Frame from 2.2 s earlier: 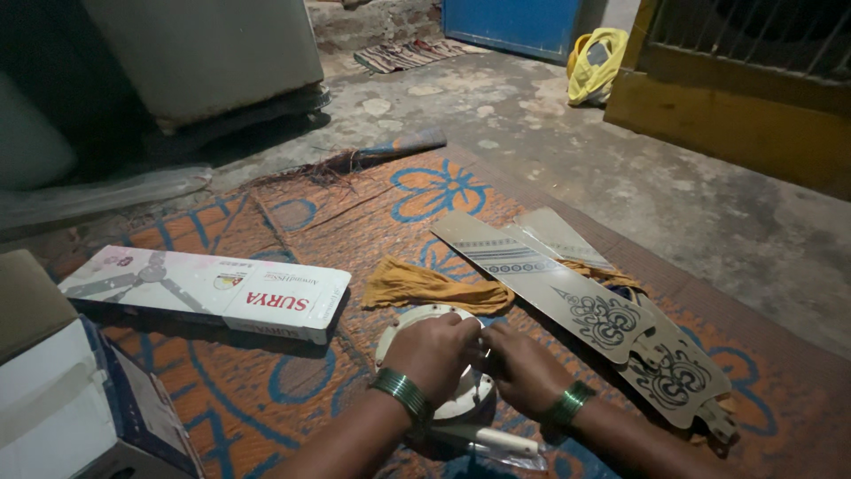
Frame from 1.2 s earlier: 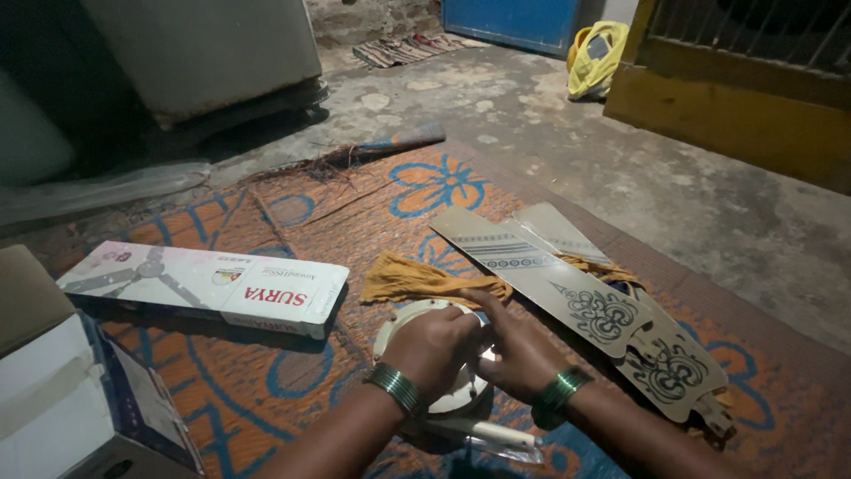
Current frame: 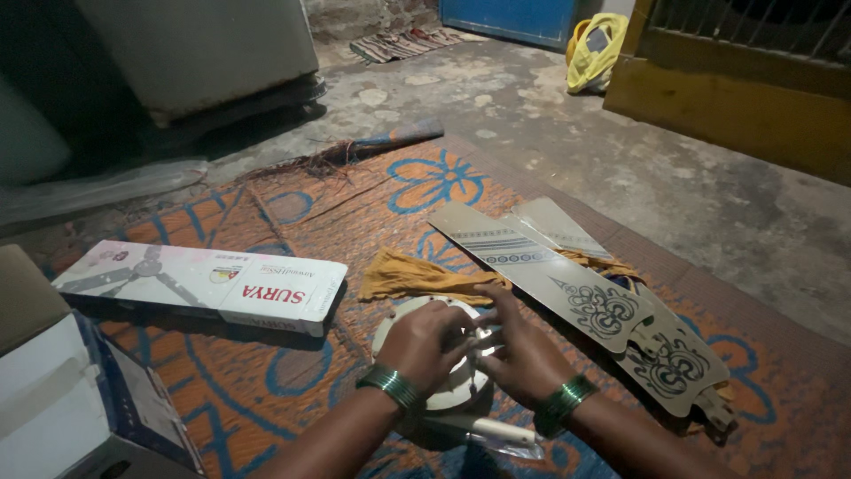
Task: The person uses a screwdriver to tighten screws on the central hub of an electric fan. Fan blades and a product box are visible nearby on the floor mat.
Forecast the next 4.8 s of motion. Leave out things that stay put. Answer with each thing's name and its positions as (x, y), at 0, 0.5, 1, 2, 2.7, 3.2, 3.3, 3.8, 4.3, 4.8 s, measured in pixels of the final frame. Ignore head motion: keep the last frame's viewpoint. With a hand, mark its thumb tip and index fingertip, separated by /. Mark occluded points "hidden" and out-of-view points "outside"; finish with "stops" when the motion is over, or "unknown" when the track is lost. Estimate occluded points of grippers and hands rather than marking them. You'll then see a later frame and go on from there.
small metal screwdriver: (481, 326) hidden hidden (478, 363) (471, 349) (478, 352) (479, 351) (475, 349) (471, 346) (480, 338)
left hand: (470, 346)/(467, 331) (483, 350)/(464, 337) (471, 351)/(467, 333) (459, 360)/(458, 327) (482, 364)/(477, 343) (467, 366)/(474, 336) (462, 360)/(477, 335) (477, 359)/(478, 337) (484, 364)/(480, 339) (476, 362)/(474, 342)
right hand: (485, 354)/(481, 284) (475, 352)/(472, 330) (479, 333)/(488, 332) (487, 335)/(464, 340) (481, 346)/(489, 340) (495, 332)/(469, 323) (488, 339)/(466, 320) (483, 340)/(480, 340) (479, 338)/(484, 330) (472, 342)/(472, 319)

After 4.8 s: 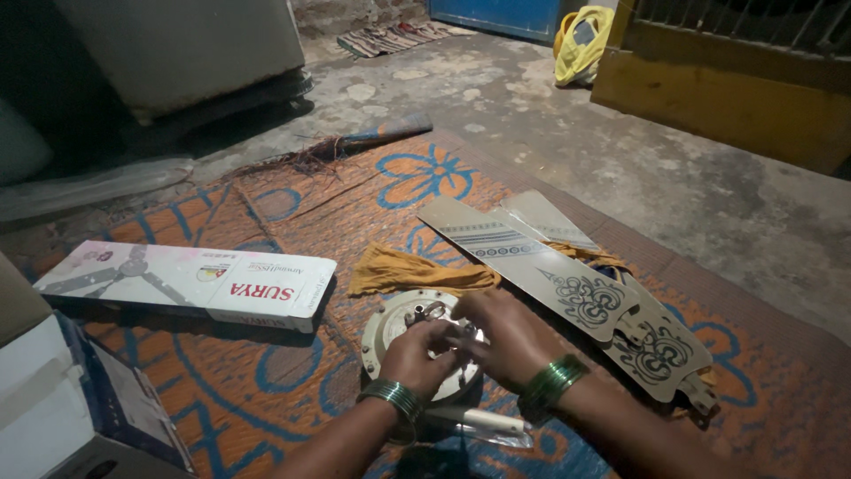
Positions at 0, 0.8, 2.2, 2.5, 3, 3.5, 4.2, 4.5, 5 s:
small metal screwdriver: (465, 334) (464, 335) (455, 358) (452, 360) (453, 360) hidden hidden hidden hidden
left hand: (462, 358)/(460, 339) (462, 356)/(456, 343) (394, 434)/(440, 389) (405, 419)/(447, 386) (412, 412)/(450, 385) (415, 426)/(448, 385) (415, 427)/(445, 388) (417, 413)/(444, 385) (414, 430)/(441, 387)
right hand: (456, 338)/(456, 316) (455, 346)/(462, 332) (463, 377)/(471, 370) (468, 377)/(462, 372) (469, 369)/(465, 367) (467, 373)/(467, 370) (465, 370)/(462, 371) (468, 382)/(465, 376) (458, 378)/(460, 368)

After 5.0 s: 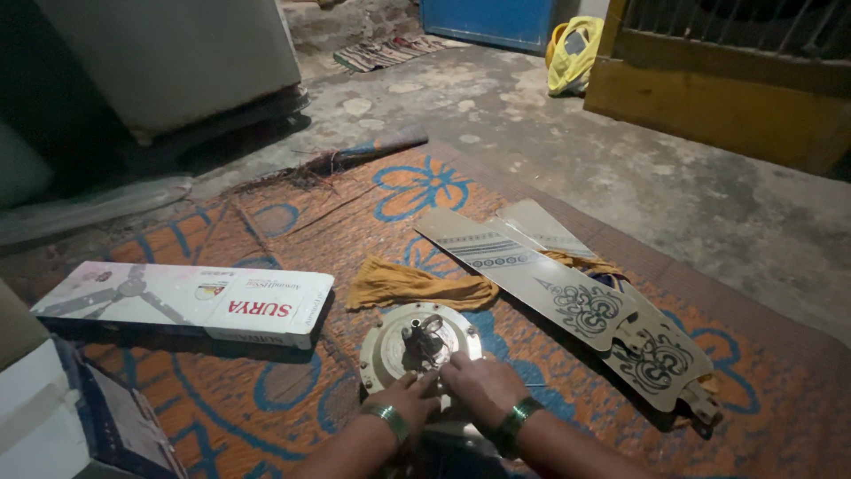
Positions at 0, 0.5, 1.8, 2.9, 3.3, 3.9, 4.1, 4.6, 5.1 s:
small metal screwdriver: hidden (511, 350) (462, 346) hidden hidden hidden hidden (477, 368) (471, 350)
left hand: (411, 447)/(438, 401) (464, 427)/(480, 389) (426, 387)/(445, 360) (414, 374)/(396, 312) (429, 381)/(398, 313) (422, 374)/(386, 313) (436, 379)/(378, 342) (430, 360)/(426, 320) (438, 367)/(422, 333)
right hand: (454, 393)/(456, 382) (511, 366)/(513, 355) (453, 357)/(458, 339) (426, 341)/(442, 315) (449, 357)/(476, 327) (448, 361)/(462, 335) (460, 354)/(477, 331) (458, 391)/(472, 348) (471, 360)/(460, 335)

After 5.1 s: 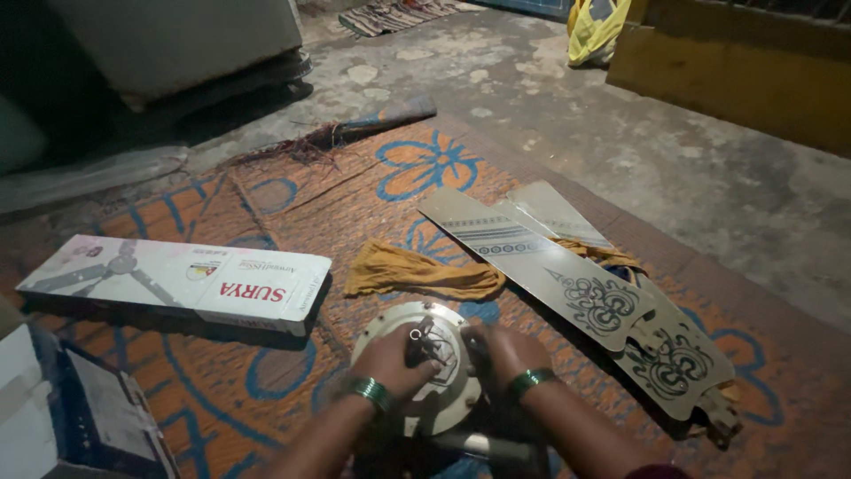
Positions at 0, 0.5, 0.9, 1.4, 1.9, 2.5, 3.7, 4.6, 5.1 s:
round cream fan motor hub: (416, 366) (424, 367) (423, 363) (421, 370) (419, 377) (406, 363) (402, 372) stops
small metal screwdriver: (476, 346) (493, 367) (494, 330) (489, 330) (485, 318) (484, 310) (474, 361) (467, 369) (467, 374)
left hand: (439, 365)/(423, 326) (430, 350)/(408, 325) (431, 349)/(405, 330) (416, 389)/(394, 337) (380, 343)/(389, 290) (401, 377)/(424, 322) (450, 437)/(439, 355) stops
right hand: (475, 357)/(464, 329) (475, 373)/(497, 365) (475, 338)/(493, 336) (482, 345)/(499, 322) (474, 329)/(480, 316) (477, 322)/(481, 301) (488, 368)/(464, 342) (478, 374)/(456, 356) (479, 379)/(453, 362)

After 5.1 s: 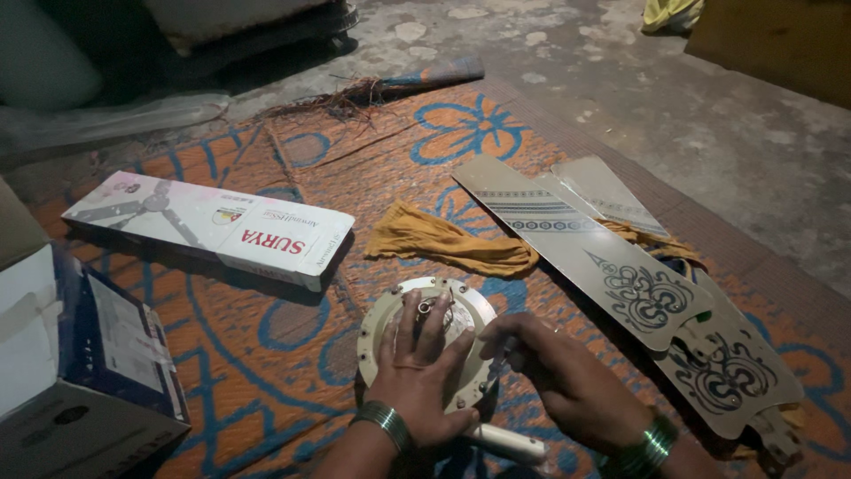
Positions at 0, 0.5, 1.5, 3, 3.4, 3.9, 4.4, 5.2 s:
small metal screwdriver: (503, 354) (498, 356) hidden hidden hidden (492, 340) hidden hidden
left hand: (470, 422)/(470, 331) (469, 423)/(469, 335) (467, 429)/(467, 335) (454, 438)/(463, 339) (461, 434)/(464, 341) (461, 430)/(465, 337) (459, 434)/(465, 338) (466, 429)/(465, 335)
right hand: (516, 361)/(489, 339) (497, 368)/(480, 346) (501, 360)/(506, 345) (513, 380)/(535, 390) (504, 372)/(527, 368) (494, 377)/(520, 373) (505, 374)/(526, 381) (498, 379)/(514, 369)

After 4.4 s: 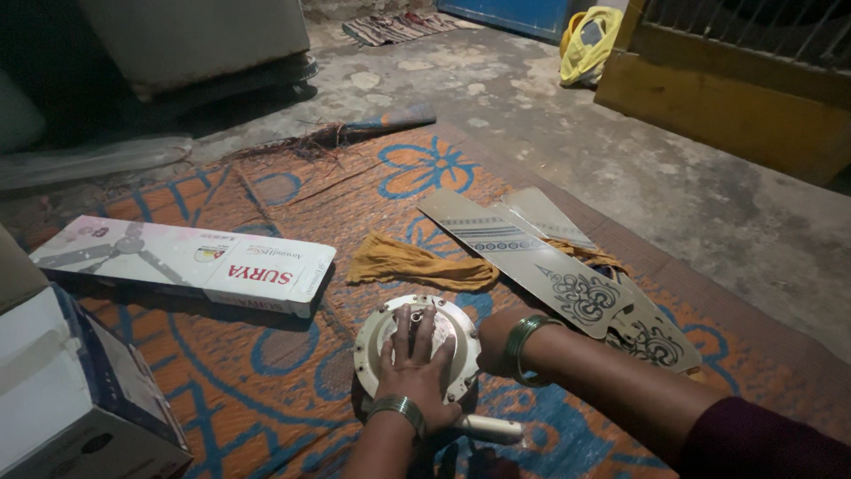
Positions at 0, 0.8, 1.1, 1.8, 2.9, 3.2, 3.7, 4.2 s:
small metal screwdriver: hidden hidden hidden hidden hidden (476, 342) (455, 351) (455, 353)
right hand: (488, 359)/(504, 364) (481, 368)/(492, 360) (485, 375)/(494, 358) (499, 376)/(509, 374) (473, 405)/(470, 376) (495, 373)/(493, 364) (466, 380)/(474, 372) (469, 368)/(463, 365)

